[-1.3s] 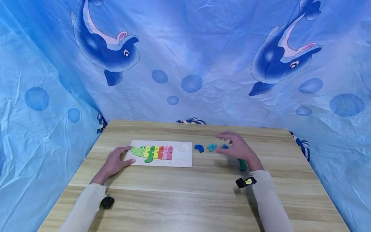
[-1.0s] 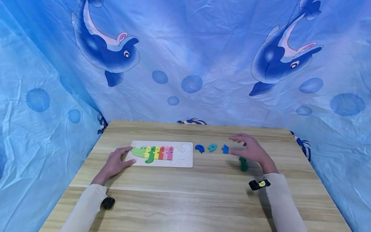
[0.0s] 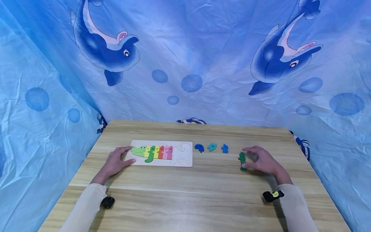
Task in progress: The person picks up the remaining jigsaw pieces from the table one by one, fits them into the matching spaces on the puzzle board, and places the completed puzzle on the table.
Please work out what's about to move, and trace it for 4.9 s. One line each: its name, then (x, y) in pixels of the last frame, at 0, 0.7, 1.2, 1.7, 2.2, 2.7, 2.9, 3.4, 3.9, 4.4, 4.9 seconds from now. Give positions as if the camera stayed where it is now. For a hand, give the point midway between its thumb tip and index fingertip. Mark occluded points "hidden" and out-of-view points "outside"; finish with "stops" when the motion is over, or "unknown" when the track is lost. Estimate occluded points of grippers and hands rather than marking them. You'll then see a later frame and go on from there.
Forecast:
dark green crocodile leg puzzle piece: (243, 161) (243, 161) (243, 161) (243, 160) (237, 156) (229, 152) (225, 151) (216, 147) (209, 145) (200, 144) (191, 144)
right hand: (241, 158) (241, 162) (239, 162) (240, 162) (234, 158) (225, 153) (222, 152) (213, 148) (204, 147) (196, 145) (186, 146)

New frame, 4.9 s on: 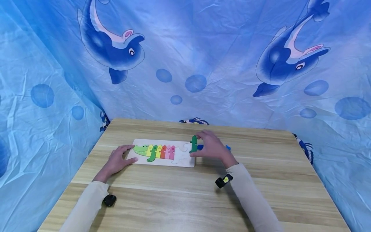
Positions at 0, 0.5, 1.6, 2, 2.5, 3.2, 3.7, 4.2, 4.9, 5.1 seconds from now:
dark green crocodile leg puzzle piece: (194, 144) (185, 146) (179, 151) (178, 152) stops
right hand: (189, 146) (180, 148) (172, 153) (172, 154) (171, 155) (171, 156) (170, 156) (171, 154) (186, 142) (194, 141)

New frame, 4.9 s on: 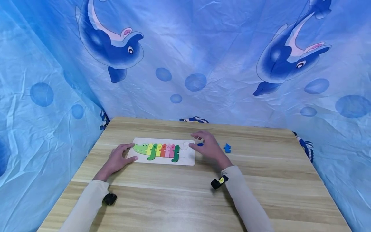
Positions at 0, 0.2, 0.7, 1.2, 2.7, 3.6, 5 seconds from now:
blue notched puzzle piece: (227, 148) (227, 148) (227, 148) (227, 148) (228, 148) (227, 147) (202, 144)
right hand: (186, 141) (194, 140) (216, 141) (224, 145) (225, 150) (224, 150) (199, 146)

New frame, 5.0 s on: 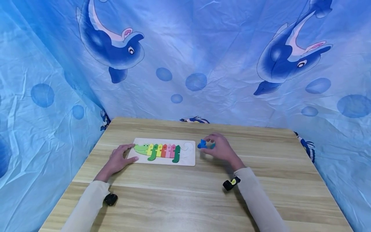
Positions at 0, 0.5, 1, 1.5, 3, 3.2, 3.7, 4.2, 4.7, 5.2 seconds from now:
blue notched puzzle piece: (203, 144) (192, 145) (187, 147) (184, 150) (182, 152) stops
right hand: (199, 146) (188, 147) (182, 150) (179, 152) (178, 155) (178, 155) (183, 148) (198, 145) (211, 144) (214, 146)

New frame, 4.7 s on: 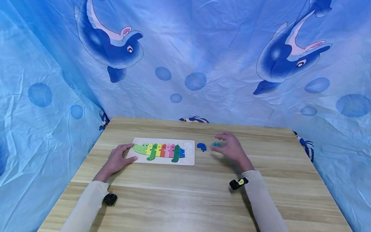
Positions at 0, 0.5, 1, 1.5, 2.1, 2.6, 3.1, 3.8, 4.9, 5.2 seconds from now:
teal puzzle piece: (215, 145) (215, 145) (215, 146) (215, 146) (215, 146) (217, 147) (215, 145) (204, 145) (190, 149) (190, 149)
right hand: (210, 144) (213, 146) (211, 147) (211, 148) (212, 148) (212, 148) (211, 147) (200, 147) (185, 151) (184, 152)

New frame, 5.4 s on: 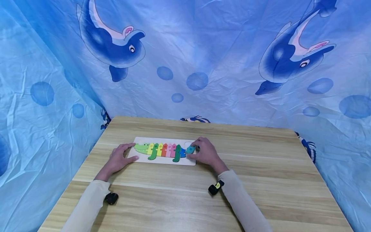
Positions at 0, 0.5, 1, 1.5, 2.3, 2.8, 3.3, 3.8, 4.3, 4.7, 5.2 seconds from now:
right hand: (185, 152) (185, 154) (185, 154) (184, 154) (195, 146) (200, 146) stops

